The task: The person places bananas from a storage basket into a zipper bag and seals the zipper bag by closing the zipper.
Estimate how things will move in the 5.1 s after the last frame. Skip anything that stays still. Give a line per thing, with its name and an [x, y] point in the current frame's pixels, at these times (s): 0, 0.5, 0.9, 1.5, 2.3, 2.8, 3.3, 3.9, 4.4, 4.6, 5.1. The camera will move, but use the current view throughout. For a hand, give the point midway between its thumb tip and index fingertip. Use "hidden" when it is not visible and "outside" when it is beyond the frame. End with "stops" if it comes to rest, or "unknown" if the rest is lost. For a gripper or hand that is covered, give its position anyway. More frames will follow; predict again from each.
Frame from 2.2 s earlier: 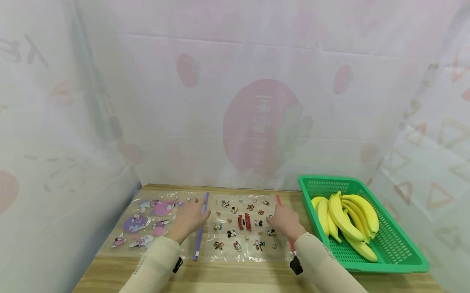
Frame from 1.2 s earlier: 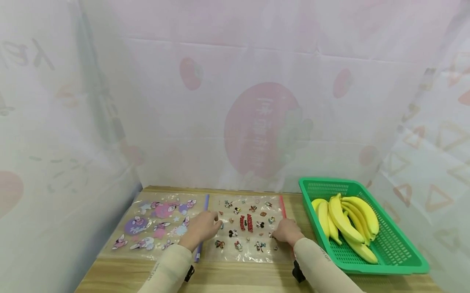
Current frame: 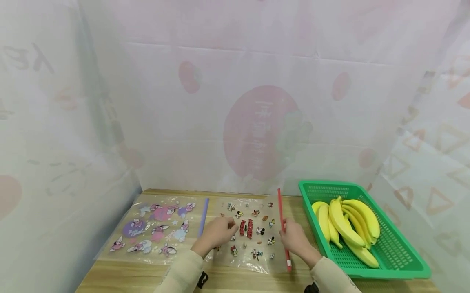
clear cartoon bag with red zipper: [250, 232] [246, 236] [244, 240] [244, 242] [244, 242] [244, 241] [246, 237] [248, 230] [246, 227] stops
left hand: [231, 229] [241, 221] [249, 215] [248, 215] [250, 215] [250, 219] [253, 214] [244, 208] [232, 202] [229, 202] [225, 203]
right hand: [274, 226] [265, 231] [259, 237] [253, 240] [256, 237] [257, 234] [262, 224] [266, 216] [270, 216] [271, 215] [274, 217]

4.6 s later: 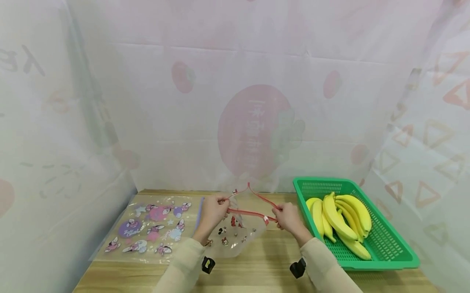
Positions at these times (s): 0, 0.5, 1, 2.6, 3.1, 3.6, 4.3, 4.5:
single yellow banana: [333, 219] [333, 219] [333, 219] hidden hidden [332, 217] [327, 204] hidden
left hand: [223, 200] [220, 201] [228, 201] [233, 203] stops

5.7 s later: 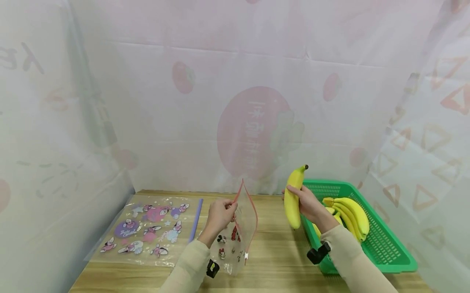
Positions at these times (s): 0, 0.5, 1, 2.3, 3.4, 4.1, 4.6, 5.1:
clear cartoon bag with red zipper: [236, 234] [237, 234] [237, 234] [240, 229] [246, 219] [247, 217] stops
single yellow banana: [292, 197] [282, 199] [269, 200] [260, 226] [252, 227] [254, 228] [248, 228] [243, 231]
left hand: [232, 204] [233, 205] [235, 205] [235, 202] [241, 194] [244, 192] [245, 189] [243, 187]
right hand: [280, 185] [276, 184] [264, 187] [258, 218] [257, 216] [260, 218] [253, 222] [250, 224]

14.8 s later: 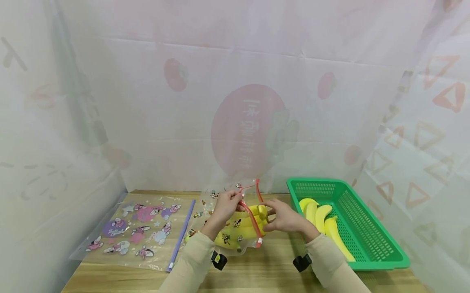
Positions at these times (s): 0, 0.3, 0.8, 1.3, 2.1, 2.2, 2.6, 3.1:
bunch of yellow bananas: [242, 225] [240, 224] [237, 224] [235, 224] [232, 224] stops
right hand: [254, 216] [250, 217] [248, 216] [244, 213] [241, 216] [242, 216] [252, 212] [287, 195]

